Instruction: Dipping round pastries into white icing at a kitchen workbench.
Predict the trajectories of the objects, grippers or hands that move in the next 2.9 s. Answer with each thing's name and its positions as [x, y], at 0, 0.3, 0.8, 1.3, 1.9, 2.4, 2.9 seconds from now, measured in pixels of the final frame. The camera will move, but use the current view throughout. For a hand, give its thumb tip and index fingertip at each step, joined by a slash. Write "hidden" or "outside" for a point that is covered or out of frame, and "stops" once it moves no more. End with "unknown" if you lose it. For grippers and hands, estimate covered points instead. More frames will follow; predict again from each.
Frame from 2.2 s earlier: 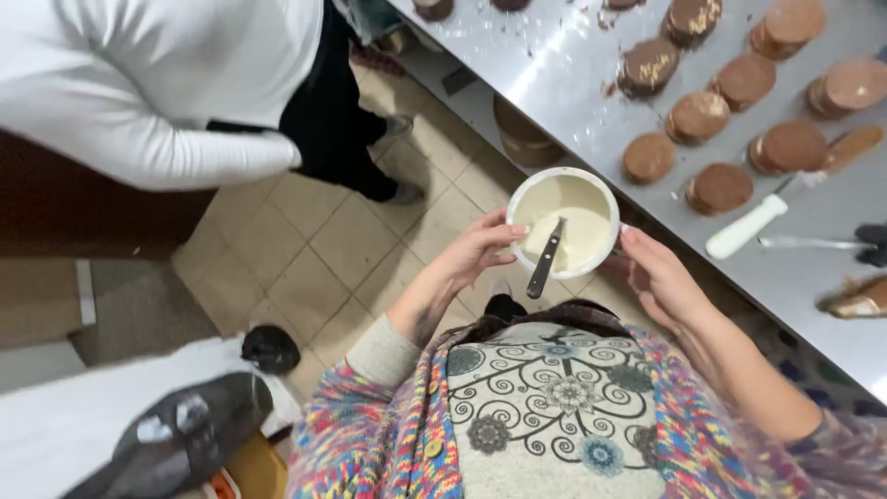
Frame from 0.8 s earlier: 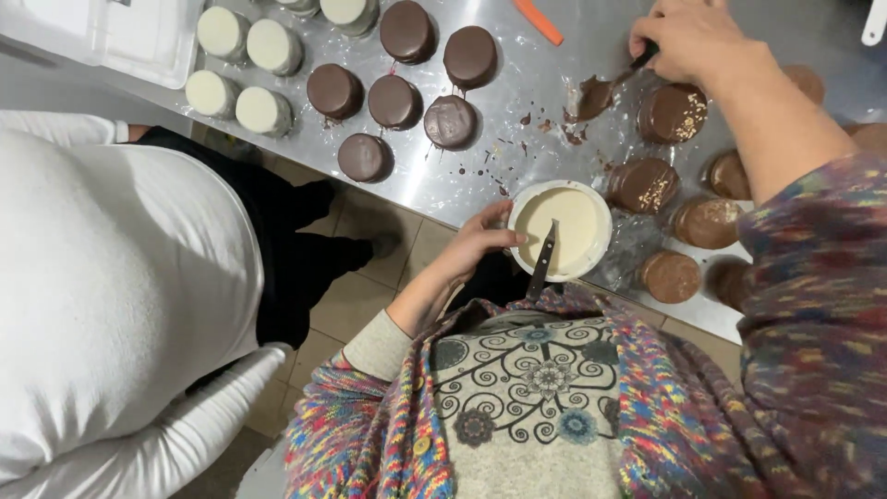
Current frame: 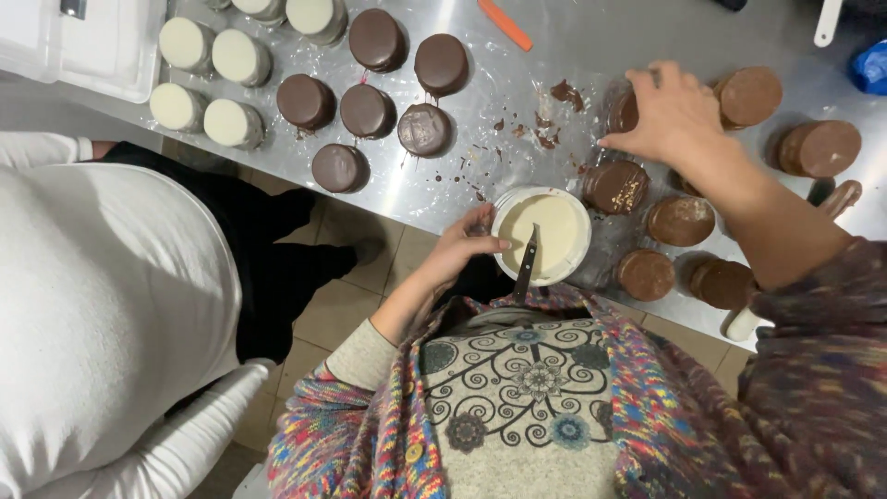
tub of white icing with a utensil in it: [541, 237] [537, 237] [538, 241] [537, 235] [534, 232] [535, 220] [531, 204]
nut-topped chocolate pastry: [631, 111] [627, 113] [645, 102] [656, 70] [672, 26] [672, 26] hidden
nut-topped chocolate pastry: [615, 187] [615, 187] [615, 187] [615, 187] [600, 173] [621, 63] outside
left hand: [501, 242]/[493, 207] [497, 241]/[493, 208] [499, 247]/[492, 210] [494, 244]/[487, 211] [491, 240]/[489, 212] [496, 236]/[490, 209] [494, 225]/[492, 201]
right hand: [604, 144]/[634, 67] [617, 141]/[634, 75] [643, 121]/[653, 52] unknown

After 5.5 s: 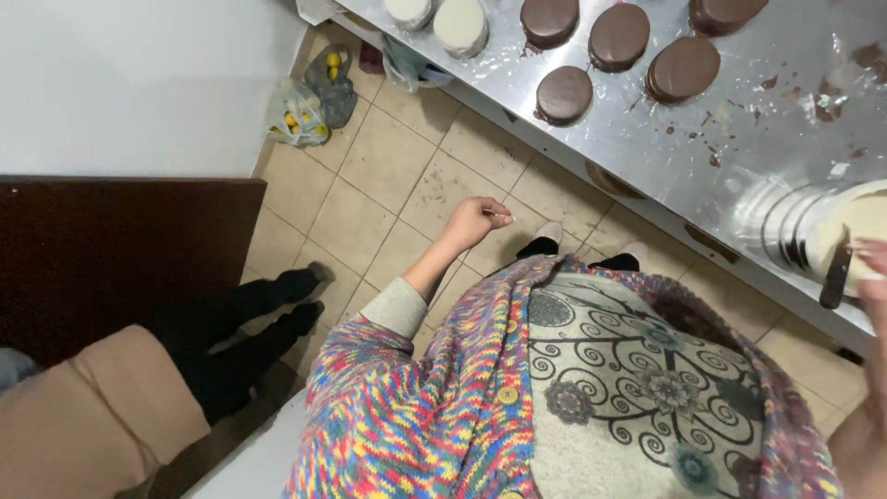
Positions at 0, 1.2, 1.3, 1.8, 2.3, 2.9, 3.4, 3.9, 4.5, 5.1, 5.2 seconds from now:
dark chocolate round pastry: [564, 94] [566, 134] [735, 182] [735, 182] [735, 182] [679, 176] [698, 184] [713, 185] [697, 180] [636, 152] [690, 144]
left hand: [511, 219]/[503, 213] [572, 170]/[549, 94] [593, 191]/[576, 118] [670, 261]/[712, 205] [670, 292]/[702, 246] [618, 180]/[609, 164] [637, 186]/[631, 172] [634, 191]/[638, 170] [629, 201]/[631, 165] [559, 186]/[553, 154] [555, 192]/[550, 157]

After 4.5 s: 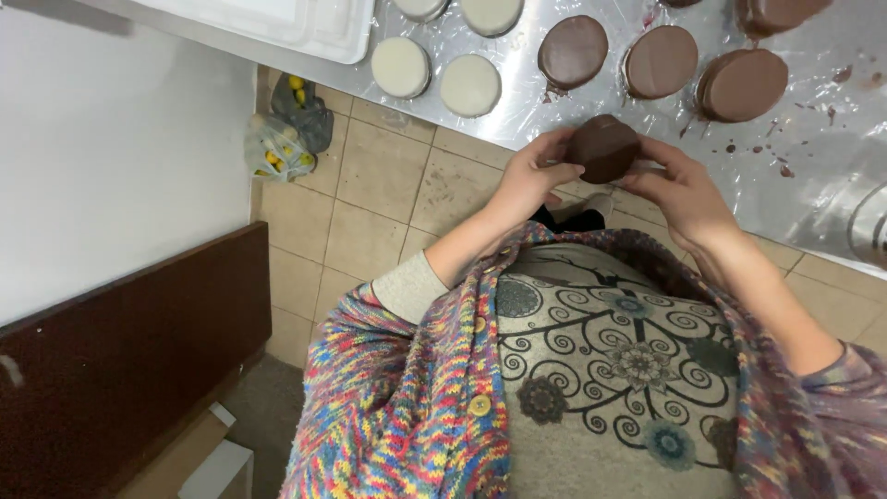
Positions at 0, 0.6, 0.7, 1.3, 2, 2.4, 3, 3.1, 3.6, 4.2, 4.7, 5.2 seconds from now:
dark chocolate round pastry: [603, 148] [539, 131] [588, 111] stops
dark chocolate round pastry: [741, 85] [741, 85] [741, 85] [807, 74] [796, 79] [784, 120] [669, 127] stops
dark chocolate round pastry: [780, 12] [780, 12] [780, 12] [780, 12] [780, 12] [780, 12] [780, 12] [780, 12] [851, 9] [870, 14] outside outside
left hand: [576, 169]/[573, 131] [507, 169]/[497, 136] [503, 176]/[493, 140] [536, 152]/[535, 114] [525, 159]/[525, 125] [525, 162]/[527, 130] [525, 162]/[527, 131] stops
right hand: [631, 180]/[619, 142] [575, 173]/[563, 137] [597, 176]/[592, 139] [693, 129]/[802, 65] [719, 123]/[799, 75] [710, 161]/[801, 104] [605, 173]/[659, 106] [612, 178]/[675, 96] [783, 61]/outside [827, 54]/outside [815, 41]/outside unknown

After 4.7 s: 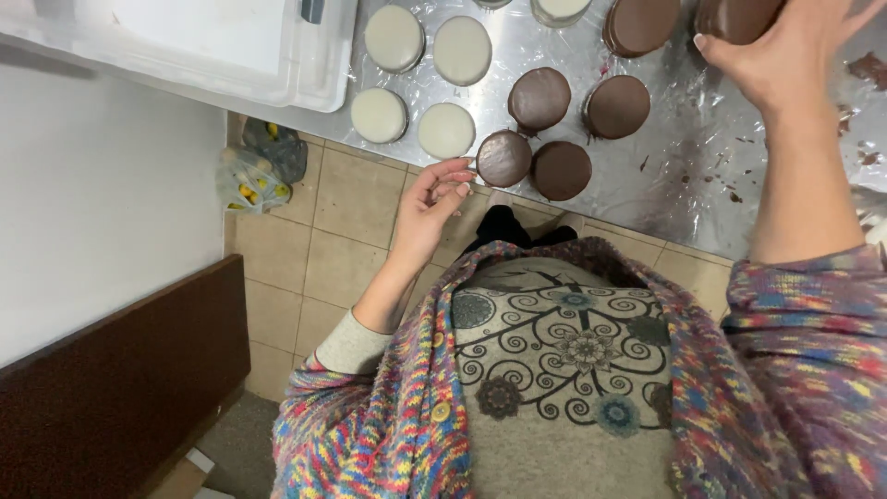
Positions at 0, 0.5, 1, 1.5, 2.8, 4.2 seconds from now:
dark chocolate round pastry: [735, 17] [741, 11] [748, 4] stops
dark chocolate round pastry: [538, 98] [538, 98] [538, 98] [560, 96] [553, 39] [553, 39]
dark chocolate round pastry: [615, 107] [615, 107] [615, 107] [615, 107] [615, 107] [600, 76]

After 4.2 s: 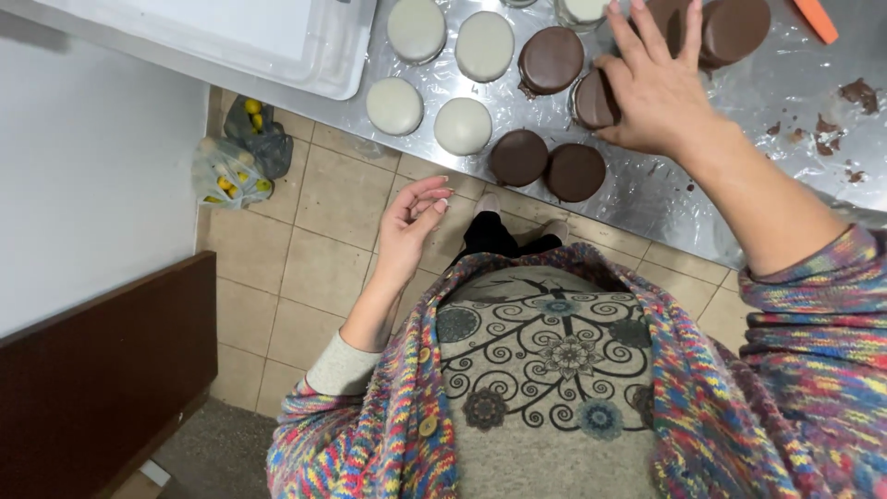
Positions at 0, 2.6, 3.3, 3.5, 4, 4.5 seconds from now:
dark chocolate round pastry: [597, 98] [488, 70] stops
scrap of hardened chocolate: [859, 94] [859, 94] [859, 94] [859, 94] [745, 50] [741, 66]
left hand: [441, 206]/[440, 180] [463, 197]/[466, 173] [529, 204]/[539, 180] [496, 212]/[502, 187] [469, 215]/[471, 190] [476, 212]/[479, 189]

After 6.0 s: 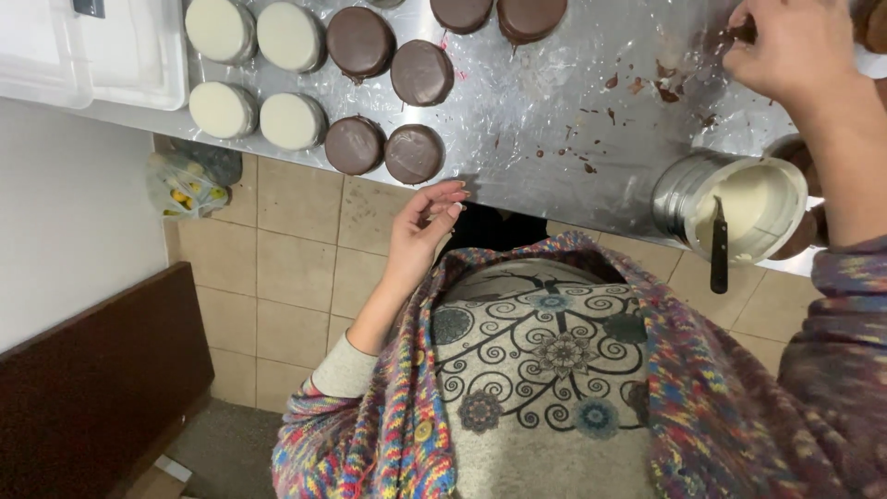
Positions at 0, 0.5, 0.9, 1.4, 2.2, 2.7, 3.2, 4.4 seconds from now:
scrap of hardened chocolate: [743, 30] [736, 31] [736, 31] [732, 41] [790, 95] hidden hidden hidden
left hand: [455, 209]/[456, 185] [456, 208]/[456, 185] [454, 209]/[455, 186] [455, 210]/[455, 187] [472, 202]/[477, 179] [501, 186]/[512, 162] [473, 195]/[474, 171] [440, 198]/[442, 170]
right hand: [754, 55]/[754, 37] [749, 56]/[773, 26] [752, 57]/[781, 40] [730, 58]/[747, 40] [807, 130]/[824, 129] unknown

